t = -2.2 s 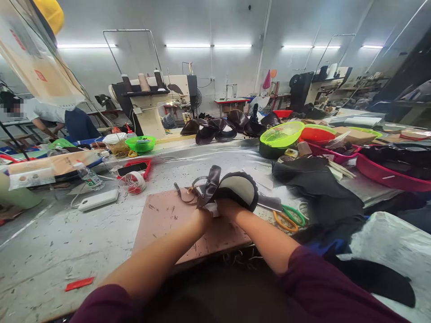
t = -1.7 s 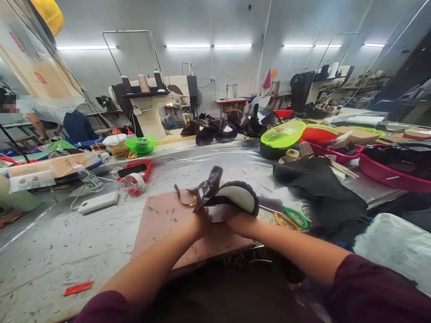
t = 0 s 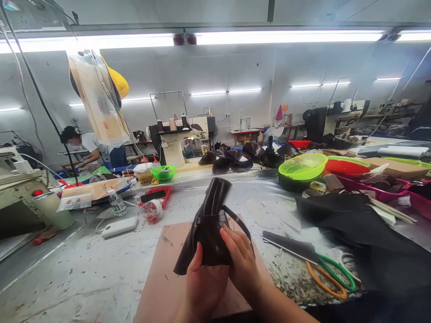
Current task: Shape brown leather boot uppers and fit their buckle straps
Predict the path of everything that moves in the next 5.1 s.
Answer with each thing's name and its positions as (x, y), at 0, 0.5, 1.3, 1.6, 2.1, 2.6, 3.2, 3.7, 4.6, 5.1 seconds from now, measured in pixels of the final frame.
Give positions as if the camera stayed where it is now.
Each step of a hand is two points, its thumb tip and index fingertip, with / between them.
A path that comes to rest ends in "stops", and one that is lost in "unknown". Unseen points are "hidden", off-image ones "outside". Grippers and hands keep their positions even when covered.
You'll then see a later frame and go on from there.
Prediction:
brown leather boot upper with buckle strap: (210, 230) (218, 216) (217, 245) (216, 247) (216, 247) (216, 247) (216, 247) (216, 247) (219, 251) (219, 251)
dark adhesive reinforcement strip: hidden hidden hidden (292, 243) (271, 236) (223, 267) (227, 275) (170, 268) (190, 276) (190, 278)
left hand: (204, 240)/(216, 231) (213, 248)/(238, 260) (231, 297)/(242, 282) outside (230, 285)/(237, 277) (229, 259)/(221, 276) (225, 263)/(222, 278) (145, 286)/(144, 278) (179, 294)/(190, 276) (193, 292)/(193, 277)
right hand: (229, 246)/(224, 230) (237, 215)/(224, 203) (233, 237)/(227, 239) (263, 230)/(260, 231) (263, 232)/(258, 230) (231, 274)/(228, 282) (238, 276)/(242, 281) outside (198, 279)/(202, 282) (199, 279)/(203, 283)

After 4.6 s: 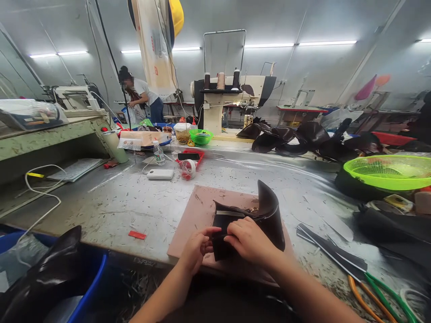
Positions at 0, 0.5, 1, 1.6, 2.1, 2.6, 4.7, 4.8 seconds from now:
brown leather boot upper with buckle strap: (251, 221) (250, 221) (248, 223) (252, 221) (257, 225) (265, 223) (289, 201) (289, 201)
dark adhesive reinforcement strip: (222, 231) (222, 233) (228, 235) (241, 236) (253, 233) hidden hidden hidden
left hand: (210, 240)/(220, 230) (223, 244)/(222, 232) (223, 252)/(223, 253) (242, 255)/(238, 256) (252, 258)/(261, 250) (271, 251)/(268, 250) unknown
right hand: (227, 236)/(231, 240) (228, 236)/(231, 240) (235, 240)/(242, 244) (250, 241)/(254, 248) (266, 237)/(262, 242) (287, 239)/(288, 230) outside (395, 194)/(389, 186)

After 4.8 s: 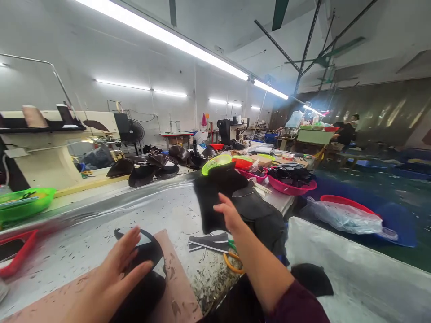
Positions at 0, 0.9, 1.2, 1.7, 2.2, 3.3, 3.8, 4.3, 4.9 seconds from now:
brown leather boot upper with buckle strap: (143, 274) (143, 274) (143, 274) (143, 274) (143, 274) outside outside outside hidden
black fabric boot lining: (217, 196) outside outside outside (181, 291) outside outside outside hidden
left hand: (144, 263)/(134, 234) (128, 284)/(142, 262) (147, 268)/(156, 242) (154, 261)/(149, 250) (87, 298)/(106, 286) unknown
right hand: (210, 203)/(208, 197) outside (167, 241)/(159, 239) (168, 255)/(164, 243) (179, 244)/(180, 229) (70, 320)/(72, 296) outside outside outside

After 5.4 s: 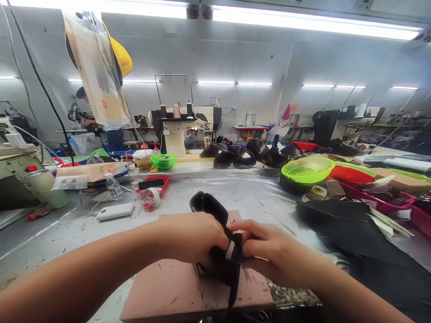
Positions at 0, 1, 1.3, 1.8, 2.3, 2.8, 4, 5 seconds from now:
brown leather boot upper with buckle strap: (221, 255) (213, 258) (211, 256) (215, 270) (223, 261) (229, 263) (226, 282) (220, 289)
black fabric boot lining: (210, 208) (201, 209) (205, 207) (210, 213) (217, 207) (227, 212) (259, 252) (255, 253)
left hand: (206, 246)/(210, 261) (193, 245)/(201, 249) (209, 244)/(207, 240) (204, 238)/(204, 238) (210, 231)/(209, 235) (217, 238)/(222, 242) (242, 262)/(239, 251) (240, 246)/(231, 245)
right hand: (246, 260)/(245, 268) (225, 235)/(228, 241) (224, 232)/(230, 240) (230, 253)/(217, 246) (229, 241)/(230, 223) (236, 242)/(248, 236) (288, 268)/(277, 270) (263, 262)/(256, 255)

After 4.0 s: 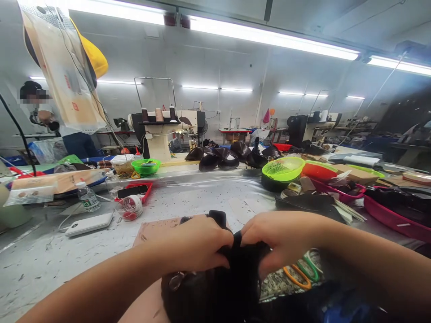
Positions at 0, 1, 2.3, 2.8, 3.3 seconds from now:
brown leather boot upper with buckle strap: (205, 285) (198, 294) (207, 275) (201, 273) (197, 280)
black fabric boot lining: (237, 251) (233, 253) (230, 232) (226, 225) (227, 228)
left hand: (222, 263)/(219, 253) (218, 248)/(211, 248) (215, 214)/(199, 208) (191, 239)/(191, 217) (185, 253)/(172, 261)
right hand: (262, 263)/(253, 266) (240, 261)/(233, 254) (234, 225)/(236, 226) (236, 238)/(243, 241) (242, 241)/(244, 246)

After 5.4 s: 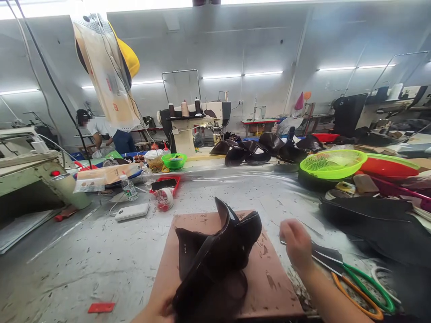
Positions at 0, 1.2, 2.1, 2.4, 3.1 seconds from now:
brown leather boot upper with buckle strap: (214, 260) (205, 254) (204, 257) (204, 254) (207, 254)
black fabric boot lining: (246, 231) (237, 221) (238, 224) (241, 224) (243, 225)
left hand: (188, 307)/(199, 277) (176, 265)/(186, 254) (174, 265)/(186, 254) (175, 263)/(187, 253) (177, 262)/(190, 254)

